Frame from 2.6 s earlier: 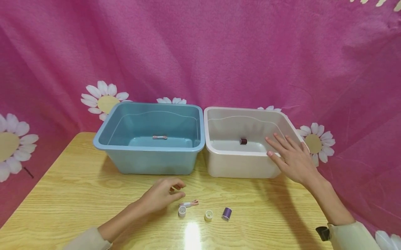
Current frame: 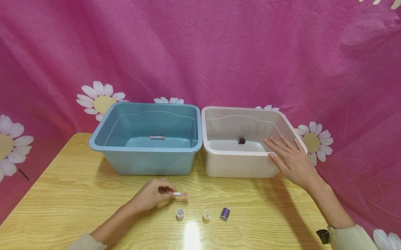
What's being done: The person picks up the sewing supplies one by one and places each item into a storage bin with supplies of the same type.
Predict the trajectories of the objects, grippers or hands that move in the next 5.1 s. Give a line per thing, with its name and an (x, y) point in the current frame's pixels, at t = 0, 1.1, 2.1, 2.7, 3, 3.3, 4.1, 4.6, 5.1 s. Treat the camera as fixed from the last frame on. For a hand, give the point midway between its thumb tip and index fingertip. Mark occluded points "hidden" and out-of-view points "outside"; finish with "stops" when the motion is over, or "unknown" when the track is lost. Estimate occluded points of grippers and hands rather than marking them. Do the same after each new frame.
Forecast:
pink embroidery floss skein: (177, 194) (179, 178) (154, 140) (154, 130) (156, 126) (155, 127) (158, 126) stops
left hand: (180, 192) (179, 177) (157, 142) (159, 131) (160, 127) (159, 127) (161, 127) stops

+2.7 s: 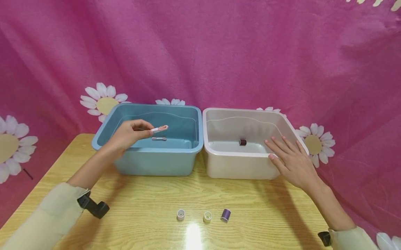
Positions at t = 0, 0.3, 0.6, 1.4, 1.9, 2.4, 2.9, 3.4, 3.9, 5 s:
pink embroidery floss skein: (155, 130) (158, 127) (156, 127) (159, 127) (160, 129) (159, 130) (157, 131) (158, 132) (157, 137) (167, 147)

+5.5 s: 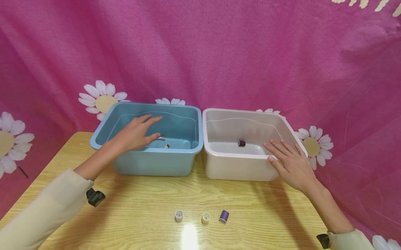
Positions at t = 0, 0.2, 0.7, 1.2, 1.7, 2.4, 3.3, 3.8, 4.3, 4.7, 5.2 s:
left hand: (164, 127) (164, 128) (156, 139) (148, 147) stops
right hand: (265, 151) (265, 151) (265, 151) (265, 151) (265, 151) (267, 151) (251, 175) (241, 188) (232, 198) (227, 204) (225, 207)

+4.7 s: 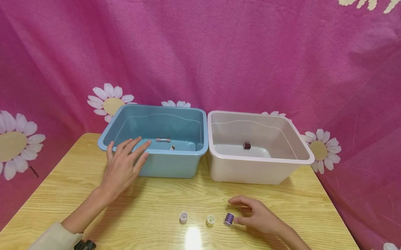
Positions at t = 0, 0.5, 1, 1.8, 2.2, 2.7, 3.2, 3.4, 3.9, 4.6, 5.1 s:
purple thread spool: (229, 219) (229, 219) (229, 219) (228, 219) (227, 218) (227, 217) (229, 212) (231, 208) (236, 198) (252, 182) (260, 165)
right hand: (232, 207) (229, 210) (228, 212) (229, 214) (228, 215) (229, 214) (232, 209) (233, 206) (236, 195) (252, 180) (259, 165)

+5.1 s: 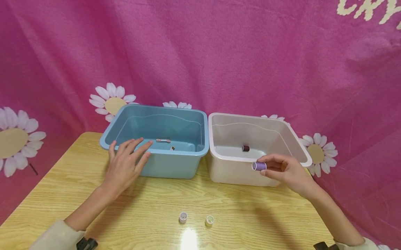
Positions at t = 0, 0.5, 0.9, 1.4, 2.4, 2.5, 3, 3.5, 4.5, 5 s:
purple thread spool: (259, 166) (263, 154) (263, 147) (261, 145) (255, 142) (254, 142) (253, 145) (252, 147) hidden hidden
right hand: (259, 166) (263, 155) (262, 149) (260, 145) (255, 142) stops

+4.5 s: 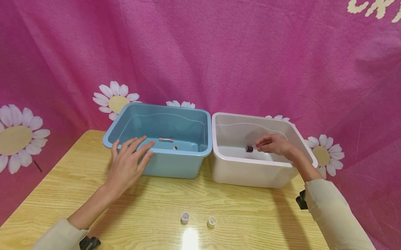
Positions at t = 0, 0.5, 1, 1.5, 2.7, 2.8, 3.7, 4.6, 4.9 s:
right hand: (257, 146) (257, 145) (259, 142) (260, 141) (247, 171) (245, 176) (225, 205) (216, 217) (215, 220)

